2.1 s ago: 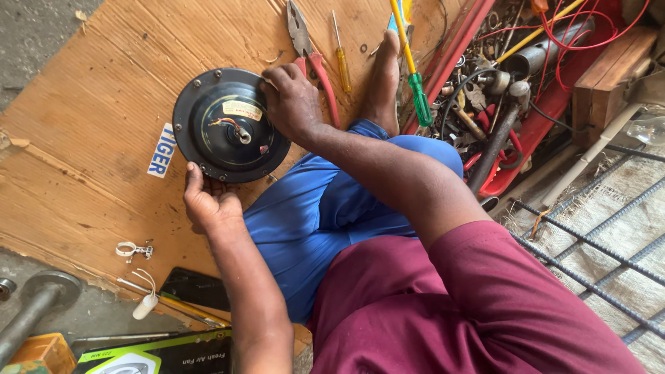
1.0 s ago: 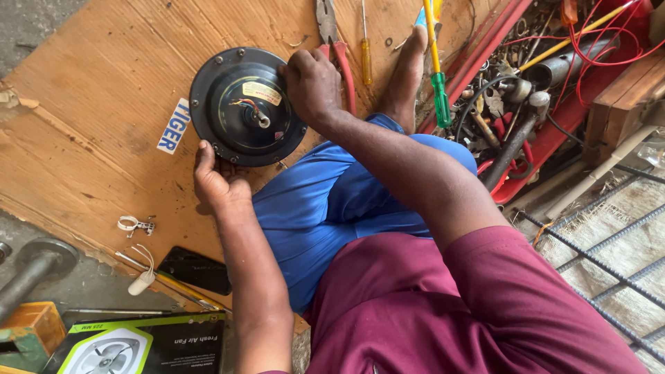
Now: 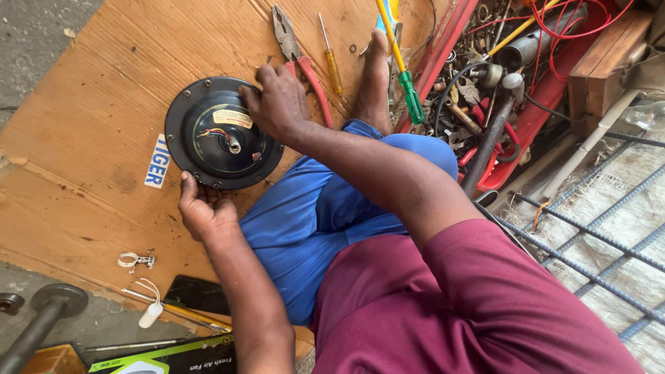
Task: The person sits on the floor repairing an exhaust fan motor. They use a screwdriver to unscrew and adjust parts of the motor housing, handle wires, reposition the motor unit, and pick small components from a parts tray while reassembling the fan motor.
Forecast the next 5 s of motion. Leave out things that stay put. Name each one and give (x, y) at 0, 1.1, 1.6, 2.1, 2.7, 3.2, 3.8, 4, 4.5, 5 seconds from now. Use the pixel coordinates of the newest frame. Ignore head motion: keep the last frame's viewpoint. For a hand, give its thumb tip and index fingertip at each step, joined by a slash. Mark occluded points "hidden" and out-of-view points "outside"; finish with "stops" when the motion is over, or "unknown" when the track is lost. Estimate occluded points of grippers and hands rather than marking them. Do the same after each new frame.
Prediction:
small metal bolt: hidden (283, 182) (195, 223) (198, 224) (199, 219) stops
left hand: (183, 175)/(190, 167) (263, 182)/(269, 177) (171, 220)/(183, 216) (173, 218)/(185, 214) (177, 216)/(189, 213) stops
right hand: (247, 89)/(261, 80) (329, 174)/(322, 171) (422, 74)/(427, 53) (466, 25)/(462, 22) (420, 78)/(422, 61) (430, 135)/(426, 118) (417, 119)/(419, 95) (421, 90)/(420, 75) (416, 98)/(420, 78) (414, 99)/(416, 88)

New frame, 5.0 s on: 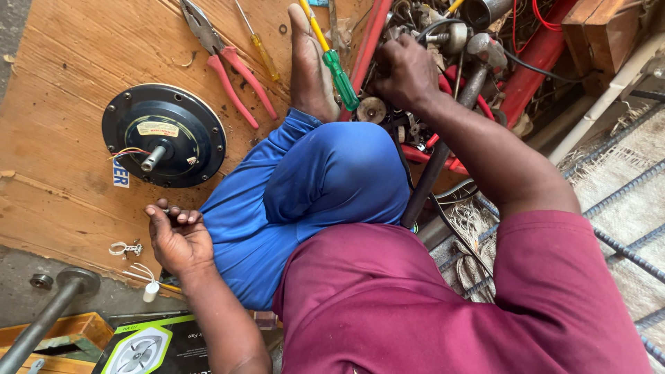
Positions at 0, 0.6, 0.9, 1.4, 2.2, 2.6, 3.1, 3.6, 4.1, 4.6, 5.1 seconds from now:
round black fan motor: (163, 135) (163, 135) (163, 135) (163, 135) (163, 135) (163, 135) (163, 135) (184, 118) (192, 109) (190, 110) (197, 107)
beige round disc with centre hole: (371, 110) (371, 110) (371, 110) (371, 110) (391, 39) stops
left hand: (146, 212)/(160, 205) (146, 213)/(160, 206) (146, 212)/(160, 205) (146, 212)/(160, 205) (145, 212)/(159, 206) (150, 211)/(162, 204) (163, 198)/(172, 193) (161, 166)/(167, 160) (171, 156)/(177, 146) (169, 156)/(175, 147) (179, 155)/(180, 150)
right hand: (383, 69)/(382, 56) (382, 71)/(381, 61) (408, 25)/(406, 20) (404, 30)/(408, 22) (400, 21)/(410, 14) (441, 10)/(452, 12) (371, 11)/(386, 10) (255, 99)/(256, 95) (242, 97)/(245, 90) (228, 97)/(243, 109) (252, 90)/(254, 89)

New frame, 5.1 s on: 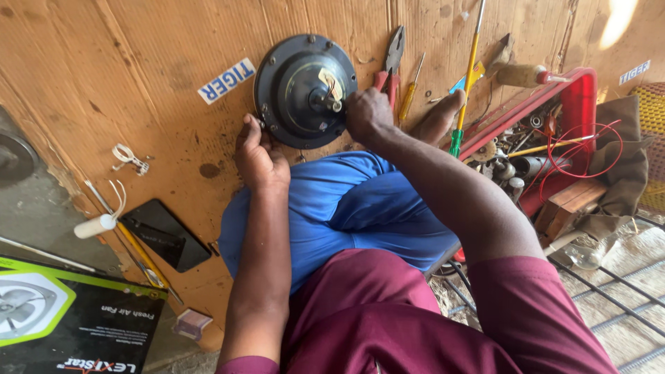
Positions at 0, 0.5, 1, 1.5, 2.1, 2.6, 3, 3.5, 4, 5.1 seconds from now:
right hand: (355, 112)/(354, 112) (352, 109)/(350, 108) (357, 103)/(353, 94) (354, 100)/(355, 101) (355, 99)/(361, 110) (358, 108)/(352, 101) (355, 110)/(351, 97) (345, 113)/(343, 98) (346, 109)/(347, 100) (347, 96)/(357, 111)

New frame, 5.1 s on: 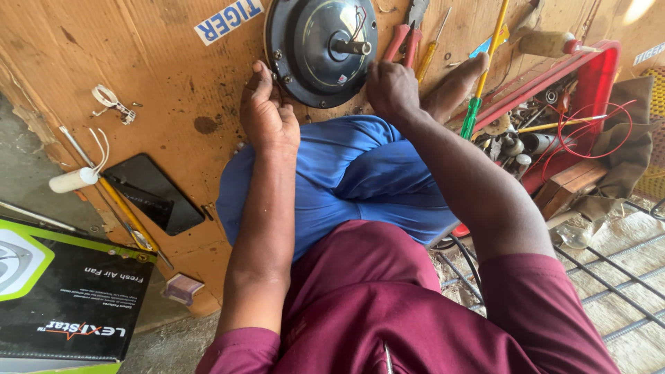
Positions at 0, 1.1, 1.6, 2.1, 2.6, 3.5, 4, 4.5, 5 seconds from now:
right hand: (362, 50)/(370, 69) (361, 47)/(372, 59) (359, 49)/(366, 68) (359, 42)/(365, 55) (343, 61)/(348, 73) (348, 75)/(347, 78) (355, 72)/(348, 76) (355, 68)/(357, 61) (351, 67)/(358, 70)

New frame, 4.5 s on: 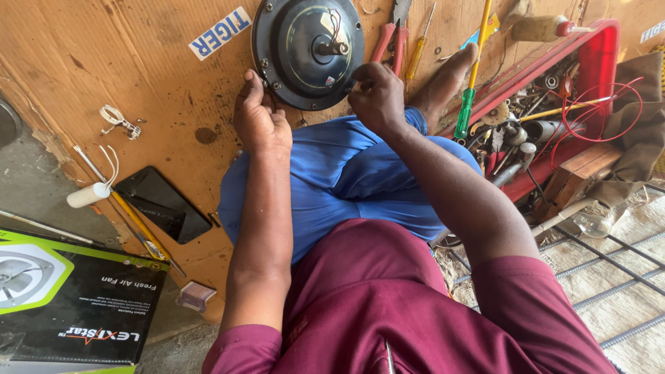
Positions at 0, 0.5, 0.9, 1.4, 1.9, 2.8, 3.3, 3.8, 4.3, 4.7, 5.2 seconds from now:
right hand: (344, 69)/(346, 63) (341, 69)/(349, 71) (345, 77)/(334, 68) (340, 70)/(350, 84) (353, 73)/(346, 61) (344, 81)/(343, 64) (337, 84)/(337, 69) (339, 69)/(350, 91) (343, 62)/(351, 82) stops

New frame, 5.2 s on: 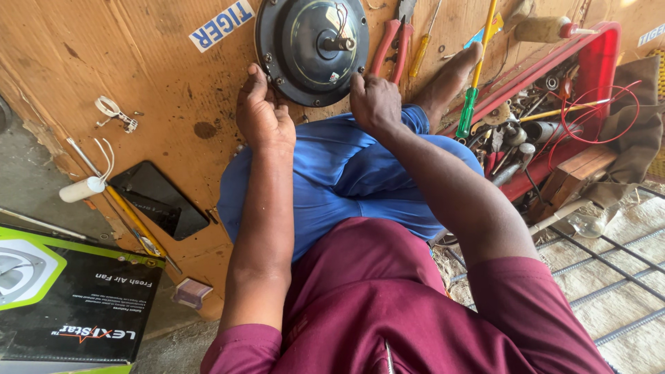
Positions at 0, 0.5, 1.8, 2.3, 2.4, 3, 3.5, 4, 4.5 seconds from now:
round black fan motor: (312, 46) (312, 46) (312, 47) (313, 41) (309, 40) (298, 38) stops
small metal bolt: hidden hidden hidden hidden hidden hidden (328, 86) (342, 88) (341, 90)
left hand: (251, 54)/(251, 49) (252, 55)/(250, 50) (251, 53)/(251, 50) (249, 45)/(252, 39) (248, 43)/(248, 40) (227, 72)/(227, 70) (325, 88)/(324, 81) (336, 88)/(338, 81) (339, 90)/(340, 82)
right hand: (344, 63)/(356, 75) (347, 65)/(347, 85) (337, 74)/(350, 74) (338, 63)/(352, 71) (334, 66)/(344, 73) (360, 55)/(358, 45) (355, 56)/(356, 52) (344, 67)/(338, 64) (341, 87)/(341, 79)

